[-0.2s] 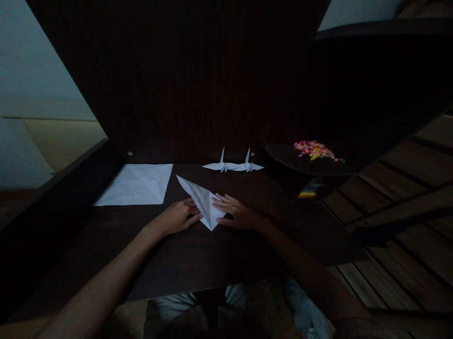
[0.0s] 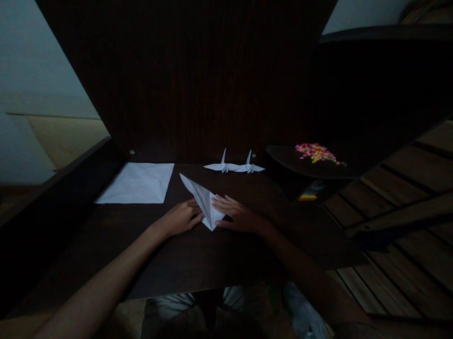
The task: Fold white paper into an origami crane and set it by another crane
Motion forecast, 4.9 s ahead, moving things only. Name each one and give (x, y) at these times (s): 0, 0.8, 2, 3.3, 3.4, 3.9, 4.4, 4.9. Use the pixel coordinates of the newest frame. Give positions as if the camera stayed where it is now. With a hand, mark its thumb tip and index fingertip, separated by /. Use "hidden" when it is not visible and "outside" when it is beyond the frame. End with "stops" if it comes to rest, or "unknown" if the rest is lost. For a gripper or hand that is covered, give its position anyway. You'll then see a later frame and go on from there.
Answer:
white origami paper: (208, 206) (213, 205) (219, 208) (213, 211) stops
left hand: (205, 216)/(205, 219) (207, 216)/(208, 189) (221, 220)/(211, 187) (198, 208)/(214, 193) (196, 209)/(214, 193) (194, 217)/(217, 203) (206, 214)/(214, 204) (207, 216)/(210, 196)
right hand: (217, 226)/(210, 205) (217, 213)/(212, 209) (225, 206)/(225, 202) (228, 202)/(219, 195) (229, 202)/(217, 198) (229, 209)/(217, 208) (218, 218)/(217, 208) (220, 218)/(215, 203)

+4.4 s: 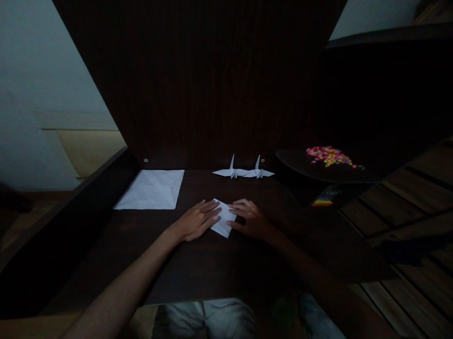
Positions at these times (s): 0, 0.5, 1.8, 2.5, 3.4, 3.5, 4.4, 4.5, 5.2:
left hand: (217, 220)/(224, 210) (217, 222)/(220, 202) (206, 214)/(215, 202) (215, 225)/(223, 212) (219, 227)/(212, 190) (218, 225)/(210, 189) (218, 207)/(214, 198) (218, 208)/(214, 192) (215, 211)/(220, 207)
right hand: (228, 224)/(227, 214) (230, 225)/(224, 208) (227, 232)/(223, 207) (230, 227)/(231, 200) (229, 221)/(227, 205) (229, 221)/(226, 206) (236, 213)/(231, 201) (236, 212)/(232, 201) (241, 208)/(239, 203)

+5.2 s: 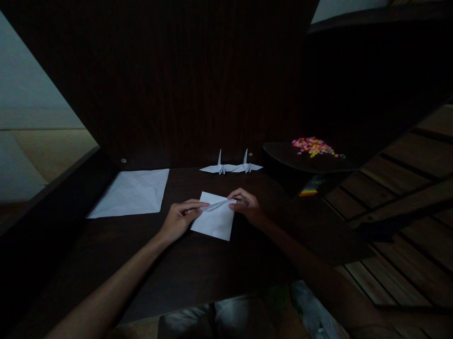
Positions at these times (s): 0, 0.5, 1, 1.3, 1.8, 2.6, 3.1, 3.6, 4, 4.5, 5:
white origami paper: (214, 215) (212, 219) (211, 219) (209, 213) (211, 204) (207, 202) (207, 201) (208, 204) (207, 205) (205, 206) (203, 208)
left hand: (203, 210)/(208, 206) (195, 211)/(205, 211) (208, 215)/(209, 213) (204, 210)/(206, 205) (204, 213)/(204, 205) (205, 210)/(202, 208) (204, 206)/(191, 199) (204, 208)/(201, 192) (207, 211)/(201, 190) (201, 203)/(194, 186) (203, 205)/(203, 199)
right hand: (229, 205)/(228, 200) (223, 211)/(224, 208) (225, 211)/(223, 210) (227, 217)/(222, 207) (228, 207)/(224, 201) (223, 212)/(220, 207) (224, 210)/(222, 208) (224, 210)/(219, 209) (222, 212)/(217, 212) (221, 215)/(215, 206) (222, 214)/(216, 205)

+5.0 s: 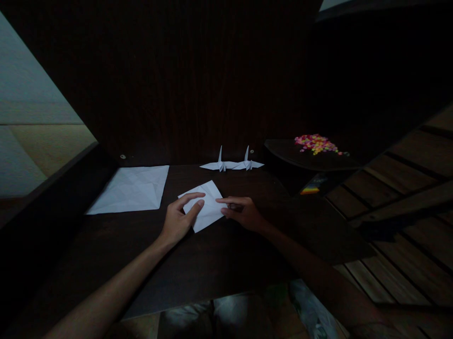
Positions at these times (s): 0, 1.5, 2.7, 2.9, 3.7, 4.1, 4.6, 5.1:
white origami paper: (203, 205) (214, 215) (212, 218) stops
left hand: (203, 202)/(203, 196) (210, 212)/(211, 206) (211, 230)/(214, 212) (211, 230)/(214, 211) (210, 239)/(215, 209) (213, 239)/(214, 209) (214, 239)/(214, 209) (211, 237)/(214, 208)
right hand: (222, 212)/(216, 202) (221, 206)/(225, 212) (214, 234)/(211, 217) (214, 237)/(211, 215) stops

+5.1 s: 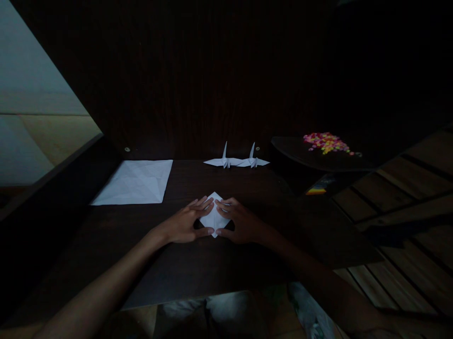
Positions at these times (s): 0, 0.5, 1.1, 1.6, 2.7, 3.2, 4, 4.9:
white origami paper: (214, 215) (214, 215) (205, 215) (203, 216) stops
left hand: (213, 233)/(216, 205) (213, 231)/(217, 203) (206, 227)/(209, 222) (212, 229)/(212, 232) (210, 230)/(212, 230) (210, 231)/(213, 231) (209, 230)/(211, 229) (207, 225)/(207, 227)
right hand: (218, 235)/(214, 212) (217, 233)/(213, 210) (217, 227)/(211, 226) stops

